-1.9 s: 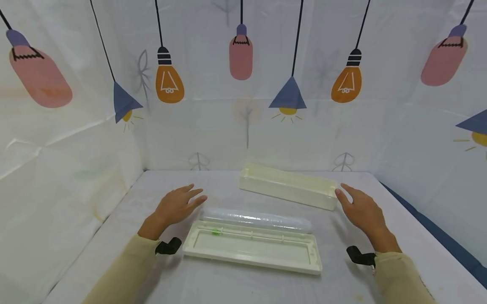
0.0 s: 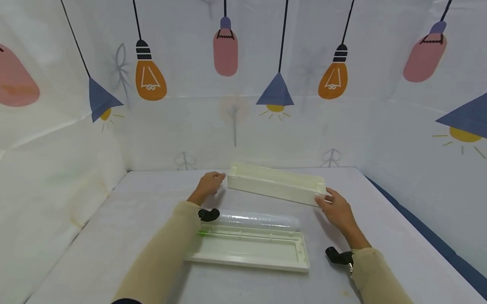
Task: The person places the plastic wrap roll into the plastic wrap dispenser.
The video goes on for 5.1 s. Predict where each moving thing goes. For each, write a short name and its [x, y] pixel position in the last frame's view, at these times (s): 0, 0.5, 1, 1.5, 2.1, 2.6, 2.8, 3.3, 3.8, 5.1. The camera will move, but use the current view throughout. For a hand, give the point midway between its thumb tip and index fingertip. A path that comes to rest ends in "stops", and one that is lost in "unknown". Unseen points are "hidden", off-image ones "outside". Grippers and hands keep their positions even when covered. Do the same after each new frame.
cream plastic dispenser box base: [276, 184] [277, 183] [276, 183] [276, 184] [274, 182] [271, 182] [270, 184] [267, 183] [261, 182] [250, 188]
left hand: [223, 177] [229, 173] [228, 173] [228, 175] [225, 173] [221, 173] [221, 174] [217, 175] [210, 176] [198, 184]
right hand: [325, 195] [325, 194] [325, 194] [326, 193] [326, 191] [324, 190] [322, 190] [319, 189] [316, 187] [302, 189]

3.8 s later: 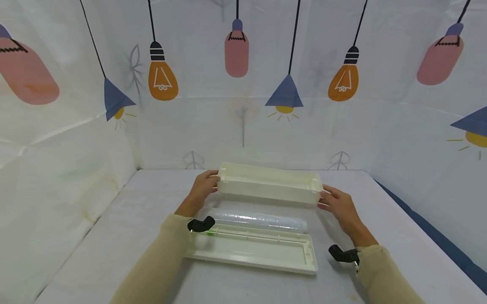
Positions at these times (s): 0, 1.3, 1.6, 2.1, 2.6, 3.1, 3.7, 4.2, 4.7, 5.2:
cream plastic dispenser box base: [269, 183] [258, 188] [256, 190] stops
left hand: [219, 175] [206, 184] [205, 186] [204, 189] [203, 191] [201, 192] [200, 193] [196, 196] [196, 204] [195, 208]
right hand: [325, 189] [311, 191] [309, 193] [308, 194] [307, 194] [307, 195] [308, 197] [309, 199] [312, 209] [305, 220]

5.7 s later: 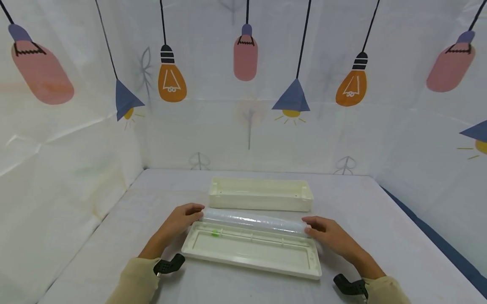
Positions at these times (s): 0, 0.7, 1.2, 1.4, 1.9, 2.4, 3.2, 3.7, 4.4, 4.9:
plastic wrap roll: [255, 222] [256, 222] [256, 221] [256, 220] [256, 220] [256, 220] [259, 216] [260, 209] [260, 199] [263, 194]
left hand: [202, 212] [203, 211] [203, 212] [202, 213] [202, 213] [202, 212] [204, 209] [206, 204] [205, 194] [210, 189]
right hand: [305, 227] [306, 228] [307, 227] [306, 228] [306, 228] [306, 228] [310, 221] [313, 214] [313, 203] [316, 197]

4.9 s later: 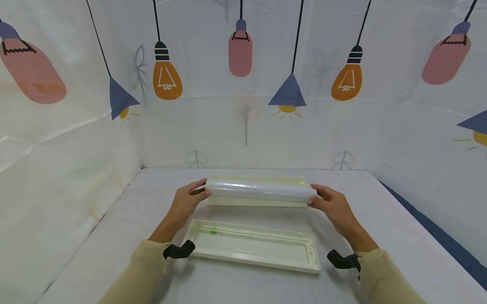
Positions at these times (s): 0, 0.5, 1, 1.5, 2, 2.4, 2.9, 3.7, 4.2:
plastic wrap roll: [260, 190] [259, 188] [260, 183] [259, 180] [258, 180] [259, 180] [258, 182] stops
right hand: [312, 193] [310, 189] [311, 184] [310, 181] [308, 180] stops

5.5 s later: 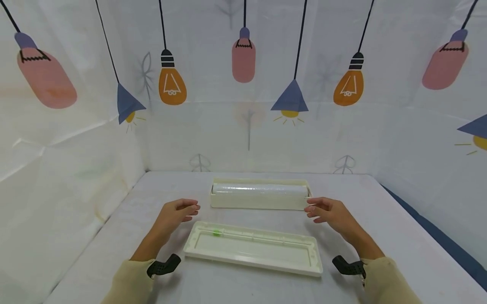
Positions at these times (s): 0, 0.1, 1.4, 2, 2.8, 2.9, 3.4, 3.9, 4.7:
cream dispenser lid with green cutter: [254, 247] [254, 247] [254, 247] [254, 246] [255, 236] [255, 234] [255, 229] [254, 226] [262, 221]
left hand: [196, 206] [195, 207] [199, 225] [199, 223] [199, 215] [199, 214] [199, 211] [197, 207] [202, 207]
right hand: [311, 206] [310, 208] [308, 241] [309, 237] [310, 222] [311, 220] [313, 220] [313, 214] [321, 207]

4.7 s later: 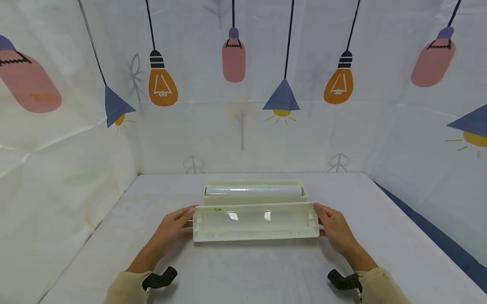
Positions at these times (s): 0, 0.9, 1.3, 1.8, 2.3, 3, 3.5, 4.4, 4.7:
cream dispenser lid with green cutter: [256, 222] [253, 206] [255, 195] [256, 187] [256, 181] [254, 180] [254, 180] [253, 182] [253, 184]
left hand: [194, 210] [192, 199] [196, 189] [197, 181] [197, 178] [198, 178] [199, 179] [202, 186] [204, 189]
right hand: [314, 206] [312, 195] [316, 184] [316, 178] [315, 173] [314, 172] [310, 178] [302, 189] [302, 191]

